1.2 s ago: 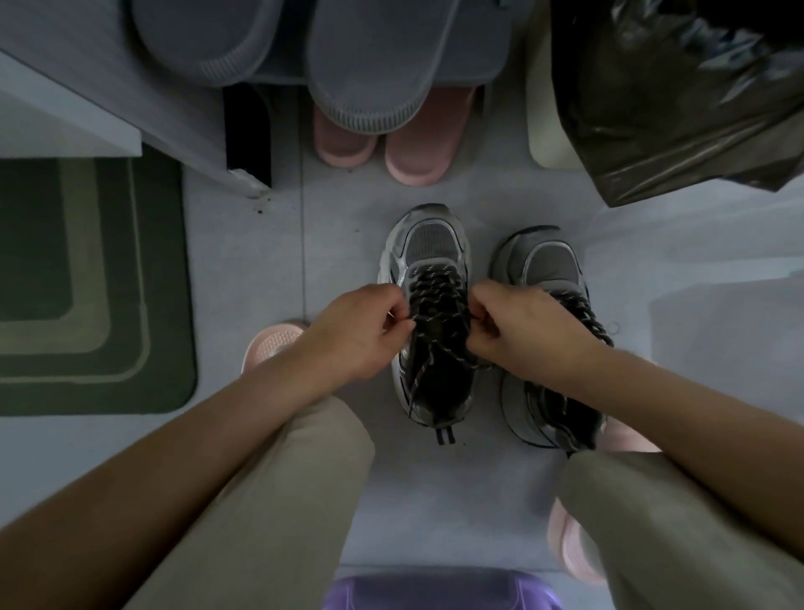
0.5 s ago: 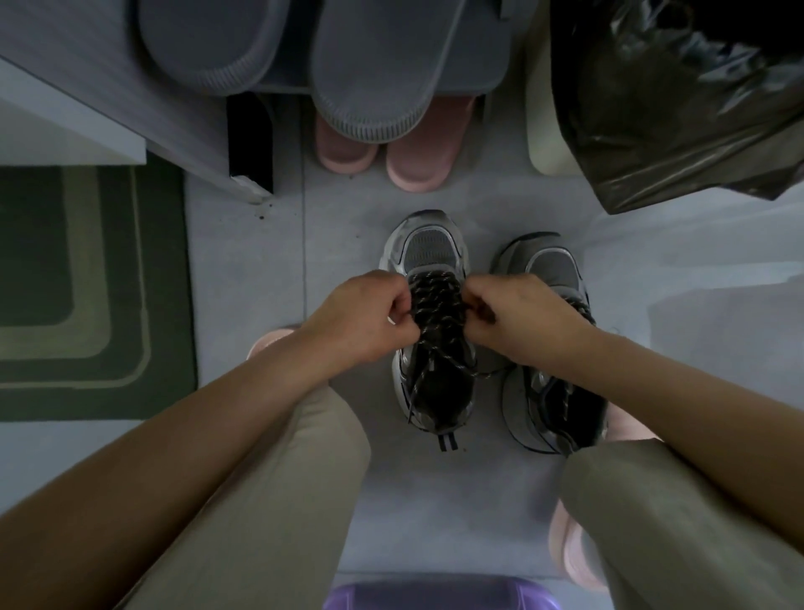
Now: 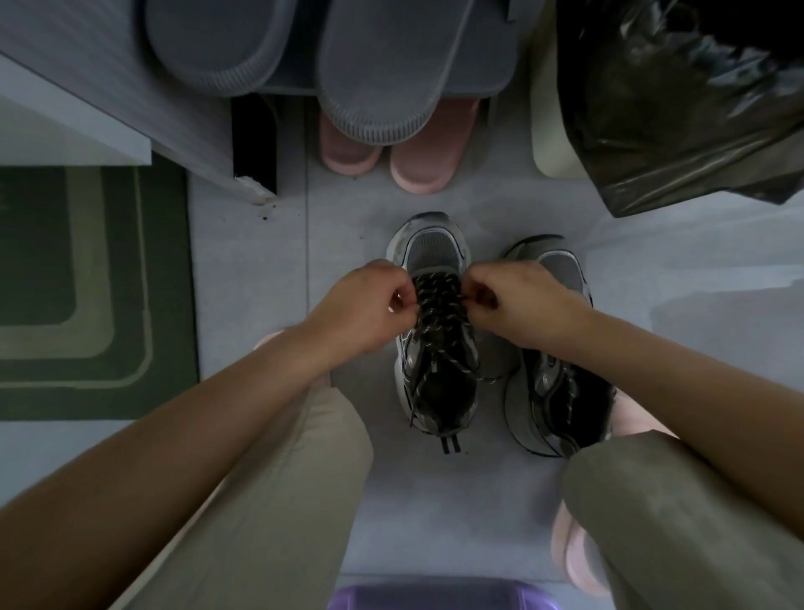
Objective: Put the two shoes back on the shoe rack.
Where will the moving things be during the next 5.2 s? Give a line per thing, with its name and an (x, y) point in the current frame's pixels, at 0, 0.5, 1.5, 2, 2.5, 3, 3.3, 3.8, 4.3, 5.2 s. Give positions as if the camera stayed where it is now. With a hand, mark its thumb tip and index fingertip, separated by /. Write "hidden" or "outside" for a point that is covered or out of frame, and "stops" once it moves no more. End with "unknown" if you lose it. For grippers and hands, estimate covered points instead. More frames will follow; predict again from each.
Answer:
left hand: (418, 305)/(411, 302) (416, 295)/(413, 292) (448, 381)/(438, 372) (426, 348)/(406, 350) (432, 302)/(423, 306) (435, 309)/(422, 305) (429, 311)/(424, 309) (432, 326)/(419, 314) (439, 364)/(410, 333) (413, 371)/(400, 338)
right hand: (463, 297)/(468, 289) (456, 283)/(459, 277) (452, 379)/(453, 375) (468, 431)/(461, 410) (438, 290)/(466, 303) (450, 308)/(460, 305) (447, 305)/(457, 302) (457, 310)/(465, 310) (525, 313)/(520, 305) (585, 378)/(590, 332)

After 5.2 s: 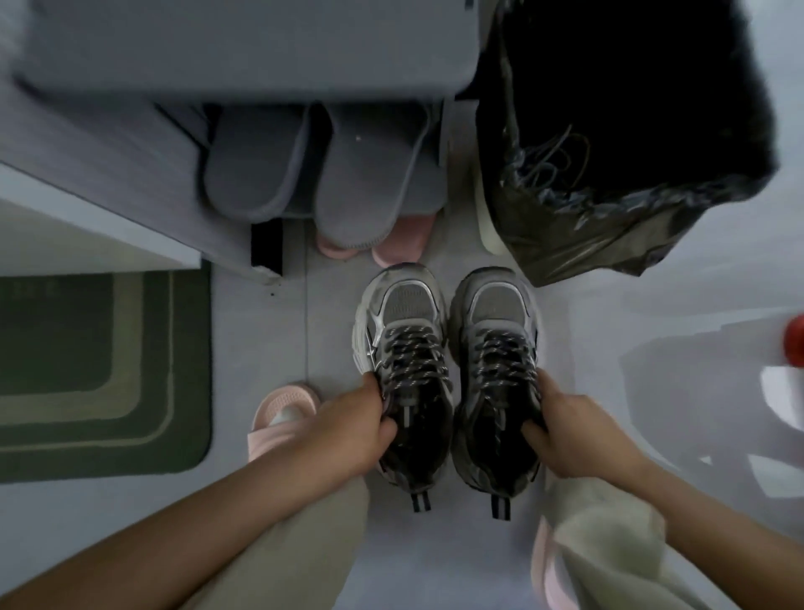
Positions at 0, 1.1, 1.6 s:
grey sneaker with black laces: (408, 375) outside outside
grey sneaker with black laces: (498, 380) outside outside
left hand: (389, 412)/(379, 386) outside outside
right hand: (524, 411)/(527, 373) outside outside

